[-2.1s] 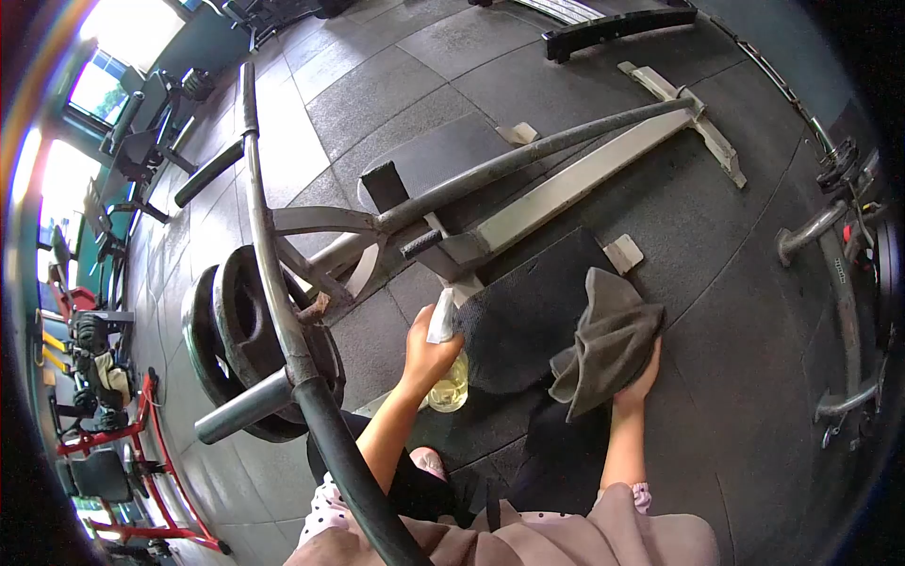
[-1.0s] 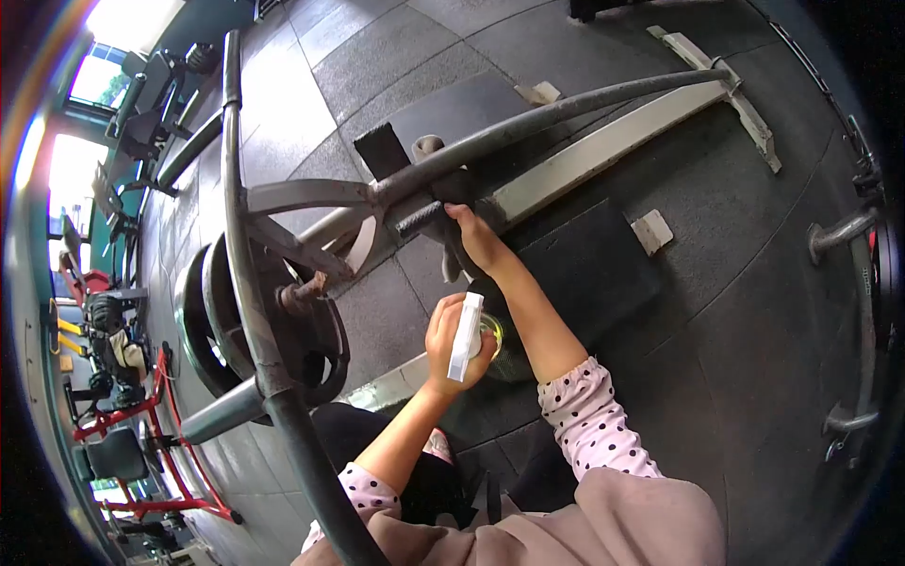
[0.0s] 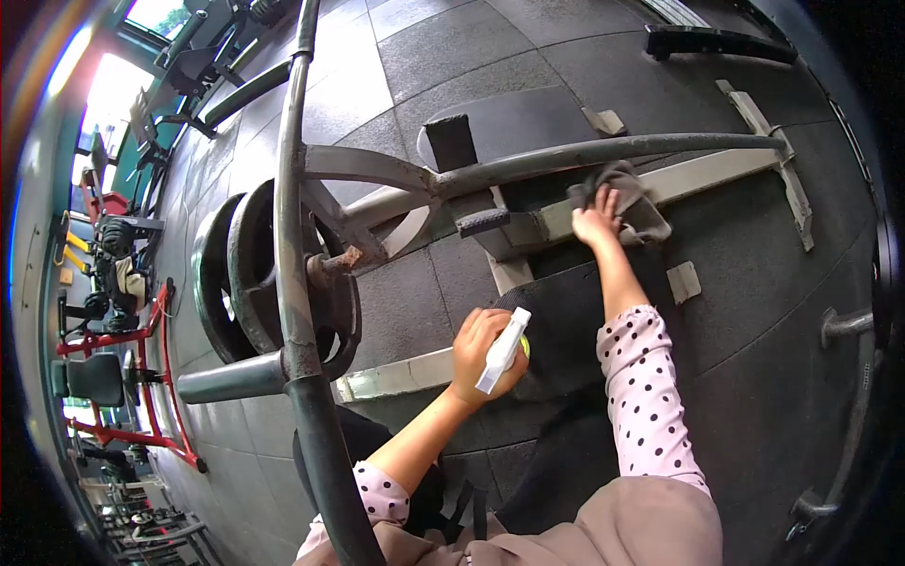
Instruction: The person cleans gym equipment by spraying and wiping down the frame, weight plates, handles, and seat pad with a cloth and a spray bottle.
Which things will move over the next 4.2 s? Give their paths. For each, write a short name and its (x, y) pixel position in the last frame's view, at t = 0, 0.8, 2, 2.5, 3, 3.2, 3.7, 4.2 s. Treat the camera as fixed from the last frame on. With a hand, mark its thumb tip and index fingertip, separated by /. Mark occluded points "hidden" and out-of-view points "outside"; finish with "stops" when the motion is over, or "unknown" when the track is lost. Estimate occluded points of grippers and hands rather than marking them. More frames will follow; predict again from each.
spray bottle with yellow liquid and white nozzle: (506, 350) (512, 348) (512, 346) (513, 348) (464, 379) (453, 380) (438, 381) (431, 381)
dark gray-brown cloth: (622, 202) (513, 212) (527, 214) (529, 242) (692, 378) (610, 332) (505, 227) (486, 238)
left hand: (518, 345)/(513, 323) (523, 343)/(518, 325) (521, 343)/(518, 321) (525, 345)/(520, 318) (478, 353)/(470, 331) (464, 356)/(456, 335) (451, 370)/(444, 337) (443, 370)/(436, 338)
right hand: (577, 207)/(594, 198) (512, 218)/(512, 222) (510, 213)/(515, 210) (567, 220)/(534, 211) (755, 403)/(733, 349) (687, 338)/(656, 290) (508, 229)/(486, 230) (532, 222)/(506, 190)

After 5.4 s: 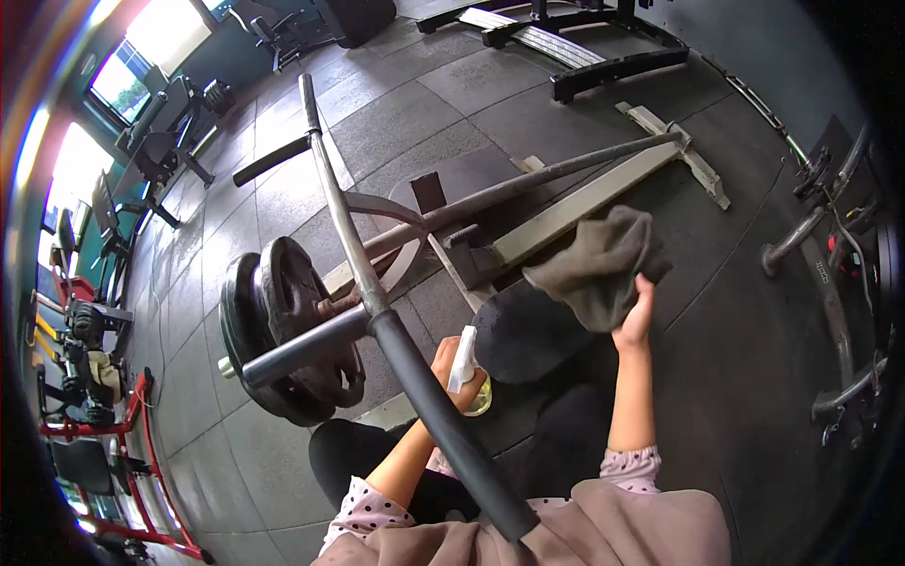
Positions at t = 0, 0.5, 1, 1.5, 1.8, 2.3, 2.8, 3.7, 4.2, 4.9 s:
spray bottle with yellow liquid and white nozzle: (471, 379) (476, 423) (477, 422) (474, 439) (475, 438) (475, 438) (479, 428) (473, 495) (488, 520) (358, 564)
dark gray-brown cloth: (602, 266) (557, 294) (508, 335) (557, 278) (575, 304) (549, 327) (580, 264) (569, 297) (554, 288) (545, 307)
left hand: (479, 371)/(472, 344) (494, 429)/(489, 403) (484, 423)/(482, 401) (483, 438)/(481, 417) (484, 436)/(483, 413) (487, 438)/(485, 417) (481, 439)/(482, 420) (503, 506)/(518, 478) (509, 520)/(507, 501) outside
right hand: (642, 271)/(615, 253) (527, 315)/(536, 290) (493, 371)/(491, 346) (534, 307)/(546, 296) (573, 336)/(581, 322) (539, 365)/(544, 346) (557, 279)/(569, 273) (565, 314)/(566, 301) (554, 309)/(554, 286) (543, 329)/(540, 303)

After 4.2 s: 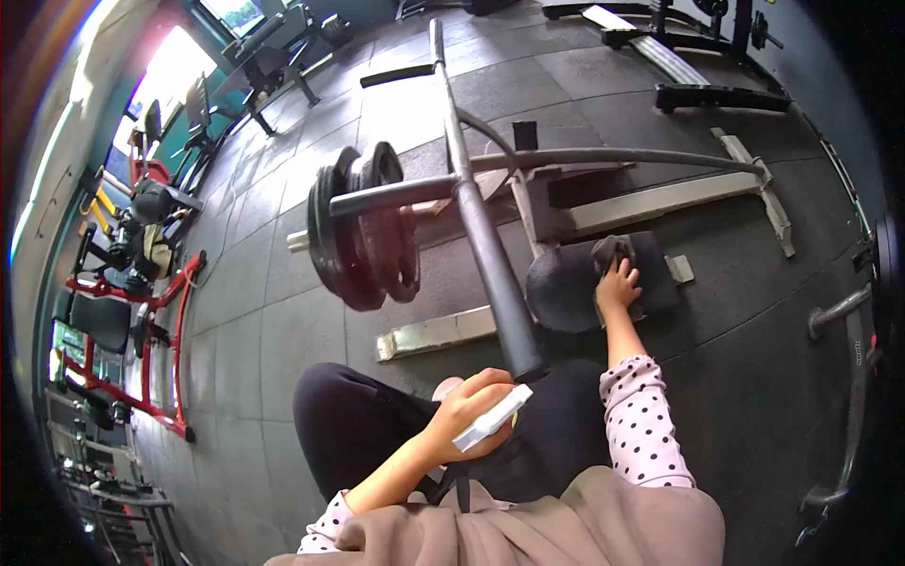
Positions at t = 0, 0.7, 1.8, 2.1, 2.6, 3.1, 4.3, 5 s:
spray bottle with yellow liquid and white nozzle: (491, 416) (355, 389) (408, 352) (404, 367) (403, 358) (382, 339) (366, 361) (373, 350)
dark gray-brown cloth: (614, 259) (601, 272) (566, 285) (564, 283) (544, 343) (502, 308) (524, 299) (526, 294)
left hand: (510, 425)/(516, 401) (381, 420)/(372, 411) (428, 346)/(434, 329) (425, 361)/(431, 343) (420, 356)/(424, 335) (388, 346)/(396, 323) (372, 371)/(381, 347) (383, 360)/(392, 335)
right hand: (609, 278)/(614, 258) (594, 293)/(598, 268) (550, 309)/(563, 285) (544, 304)/(563, 284) (568, 357)/(567, 327) (475, 322)/(495, 312) (502, 303)/(519, 295) (509, 292)/(531, 284)

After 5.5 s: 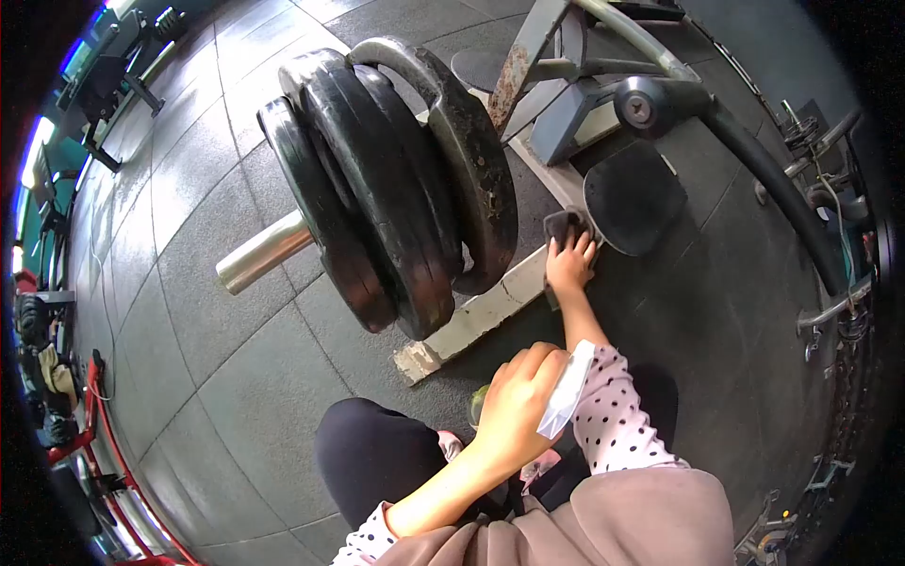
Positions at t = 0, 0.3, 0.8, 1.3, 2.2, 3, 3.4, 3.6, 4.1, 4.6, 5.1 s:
spray bottle with yellow liquid and white nozzle: (532, 399) (536, 389) (534, 396) (541, 391) (556, 402) (547, 398) (536, 404) (542, 406) (552, 406) (542, 404) (536, 417)
dark gray-brown cloth: (567, 238) (471, 308) (567, 241) (531, 277) (543, 258) (484, 337) (551, 251) (550, 259) (546, 278) (510, 318) (563, 263)
left hand: (561, 401)/(567, 363) (569, 390)/(574, 351) (563, 396)/(569, 360) (577, 393)/(581, 354) (594, 403)/(599, 364) (590, 400)/(591, 359) (579, 405)/(581, 364) (581, 412)/(586, 367) (567, 421)/(587, 370) (561, 410)/(570, 369) (563, 425)/(572, 385)
right hand: (552, 243)/(571, 228) (451, 354)/(458, 319) (557, 235)/(575, 222) (504, 297)/(521, 268) (531, 275)/(550, 243) (456, 311)/(470, 302) (532, 247)/(543, 236) (459, 316)/(465, 306) (545, 268)/(575, 260) (512, 314)/(507, 329) (579, 235)/(601, 246)

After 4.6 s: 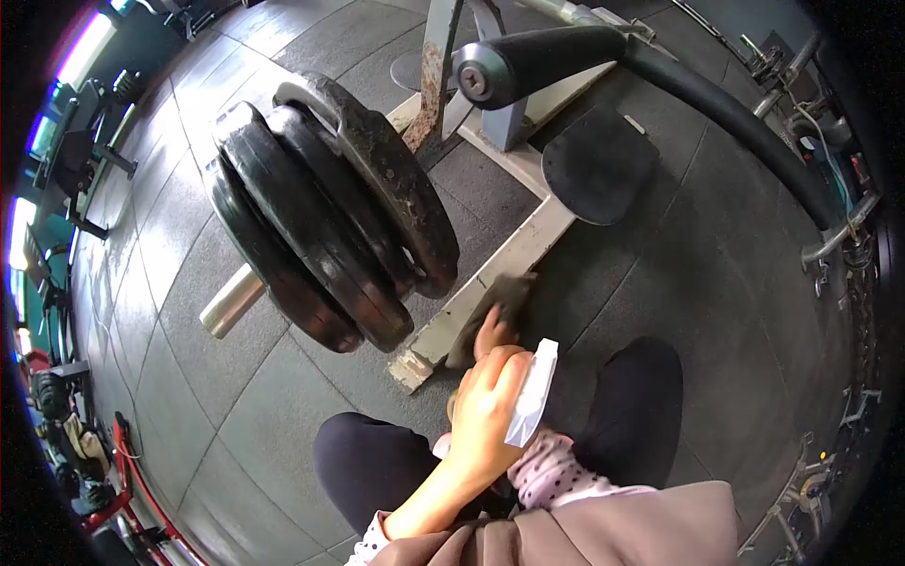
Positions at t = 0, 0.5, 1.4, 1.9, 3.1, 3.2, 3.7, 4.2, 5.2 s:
spray bottle with yellow liquid and white nozzle: (509, 399) (506, 412) (509, 411) (513, 413) (509, 423) (510, 423) (507, 421) (513, 423) (499, 407)
dark gray-brown cloth: (493, 311) (538, 246) (439, 344) (403, 369) (392, 371) (390, 370) (391, 375) (425, 395) (441, 326)
left hand: (532, 402)/(531, 360) (537, 417)/(536, 376) (550, 416)/(549, 369) (543, 424)/(549, 371) (548, 435)/(552, 386) (547, 435)/(551, 386) (547, 417)/(549, 381) (551, 423)/(555, 383) (543, 409)/(538, 364)
right hand: (494, 307)/(494, 322) (548, 214)/(575, 221) (422, 349)/(420, 318) (403, 383)/(384, 363) (381, 378)/(367, 355) (380, 378)/(367, 355) (384, 383)/(368, 359) (414, 403)/(399, 384) (392, 341)/(384, 316)

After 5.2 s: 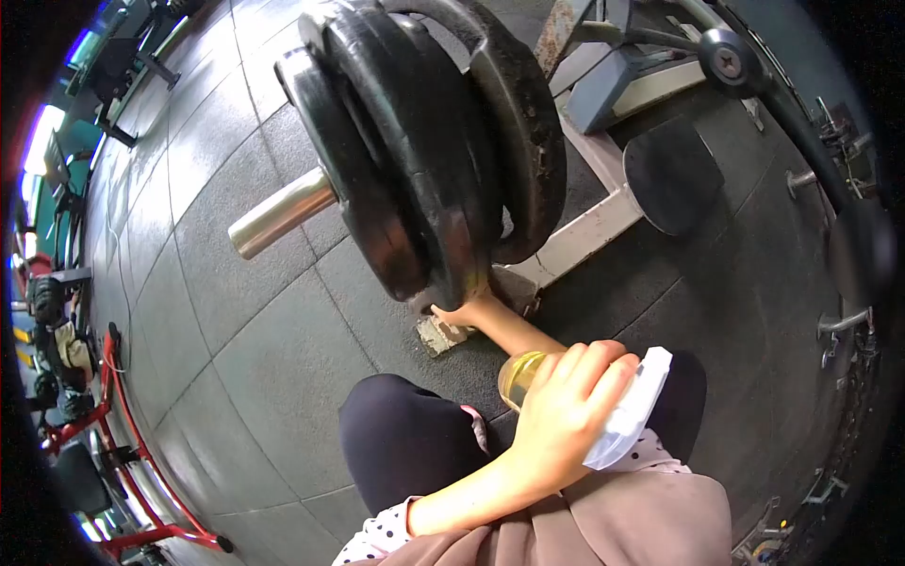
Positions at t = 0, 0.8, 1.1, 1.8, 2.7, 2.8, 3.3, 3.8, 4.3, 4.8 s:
spray bottle with yellow liquid and white nozzle: (577, 396) (607, 389) (603, 385) (588, 391) (600, 283) (609, 269) (588, 260) (596, 241) (605, 212) (522, 228)
dark gray-brown cloth: (488, 294) (523, 293) (576, 225) (599, 213) (579, 253) (561, 252) (581, 251) (585, 239) (589, 218) (608, 132)
left hand: (619, 405)/(632, 358) (638, 406)/(655, 356) (639, 396)/(652, 351) (625, 423)/(638, 358) (624, 265)/(626, 234) (632, 257)/(634, 229) (601, 218)/(600, 198) (611, 213)/(606, 192) (612, 208)/(609, 185) (530, 218)/(526, 201)
right hand: (433, 298)/(429, 270) (490, 309)/(494, 274) (563, 247)/(576, 216) (587, 216)/(614, 199) (524, 273)/(552, 246) (524, 273)/(552, 244) (518, 281)/(552, 248) (544, 256)/(569, 231) (587, 218)/(589, 217) (590, 150)/(618, 132)

